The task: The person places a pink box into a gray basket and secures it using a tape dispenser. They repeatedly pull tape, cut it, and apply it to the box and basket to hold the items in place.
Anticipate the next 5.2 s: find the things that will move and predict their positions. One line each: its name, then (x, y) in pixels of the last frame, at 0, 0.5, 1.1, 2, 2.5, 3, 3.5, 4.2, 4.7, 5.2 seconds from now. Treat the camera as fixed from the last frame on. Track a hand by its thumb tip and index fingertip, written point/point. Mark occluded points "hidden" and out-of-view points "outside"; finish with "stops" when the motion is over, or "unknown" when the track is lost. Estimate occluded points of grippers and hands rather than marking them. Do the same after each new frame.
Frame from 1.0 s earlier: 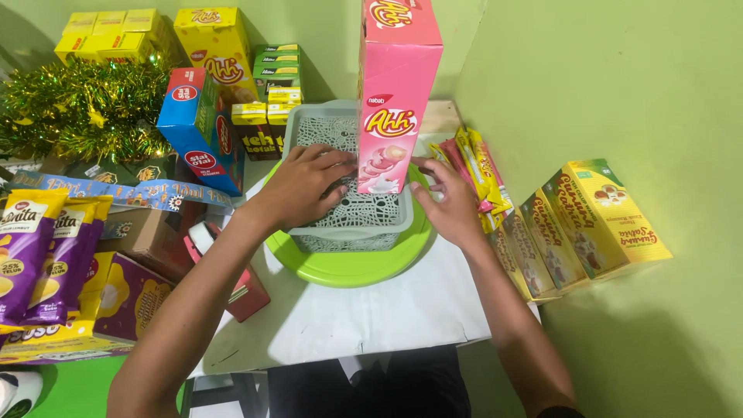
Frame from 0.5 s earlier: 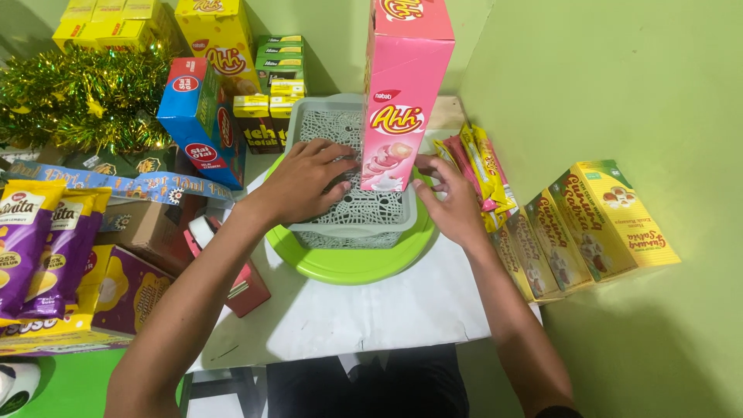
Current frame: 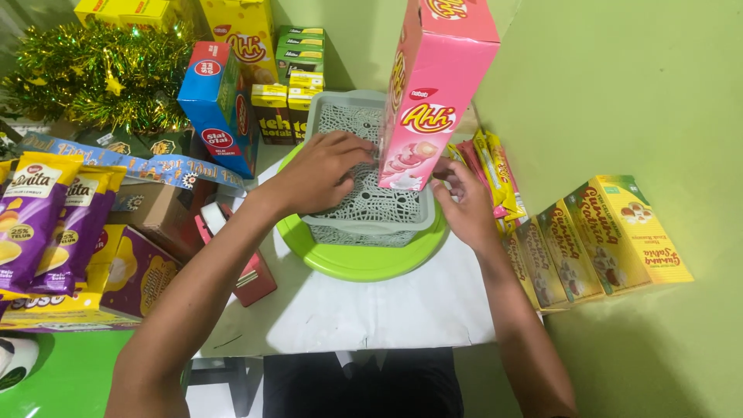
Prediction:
pink Ahh snack box: (432, 95) (435, 95) (437, 97) (437, 95) (436, 96) (438, 96) (436, 96) (436, 99) (425, 88) (392, 77)
left hand: (351, 178)/(373, 166) (350, 177)/(373, 162) (349, 175)/(369, 166) (348, 173)/(372, 164) (344, 173)/(372, 162) (346, 173)/(371, 165) (348, 172)/(371, 163) (319, 220)/(324, 202) (348, 241)/(344, 218) (383, 267)/(382, 234)
right hand: (434, 185)/(432, 164) (436, 184)/(432, 165) (435, 183)/(432, 165) (436, 182)/(433, 162) (436, 183)/(433, 162) (435, 184)/(432, 163) (435, 184)/(433, 162) (443, 237)/(460, 204) (417, 267)/(423, 253) (420, 249)/(441, 217)

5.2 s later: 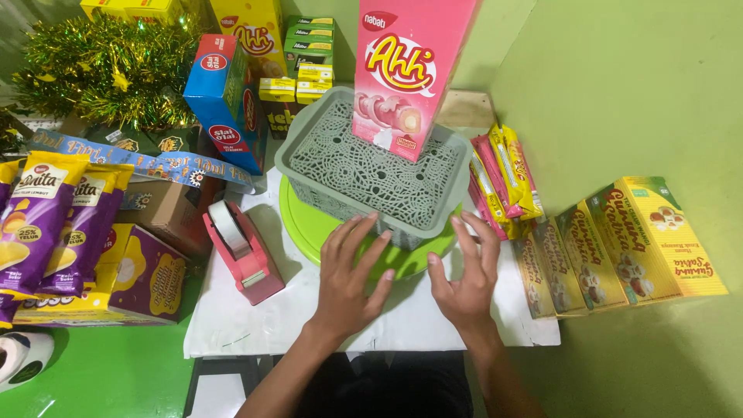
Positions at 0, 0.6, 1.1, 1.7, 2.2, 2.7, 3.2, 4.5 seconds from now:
pink Ahh snack box: (403, 70) (391, 68) (391, 68) (412, 75) (438, 87) (433, 112) (424, 114) (422, 114)
left hand: (392, 269)/(390, 235) (373, 278)/(377, 263) (376, 284)/(377, 267) (366, 295)/(372, 273) (334, 276)/(331, 252) (373, 305)/(378, 281) (347, 287)/(345, 265) (380, 317)/(384, 297)
right hand: (430, 251)/(453, 218) (456, 208)/(463, 179) (457, 229)/(471, 211) (401, 290)/(409, 270) (435, 268)/(440, 249) (397, 295)/(397, 277) (434, 264)/(441, 244) (422, 271)/(426, 252)

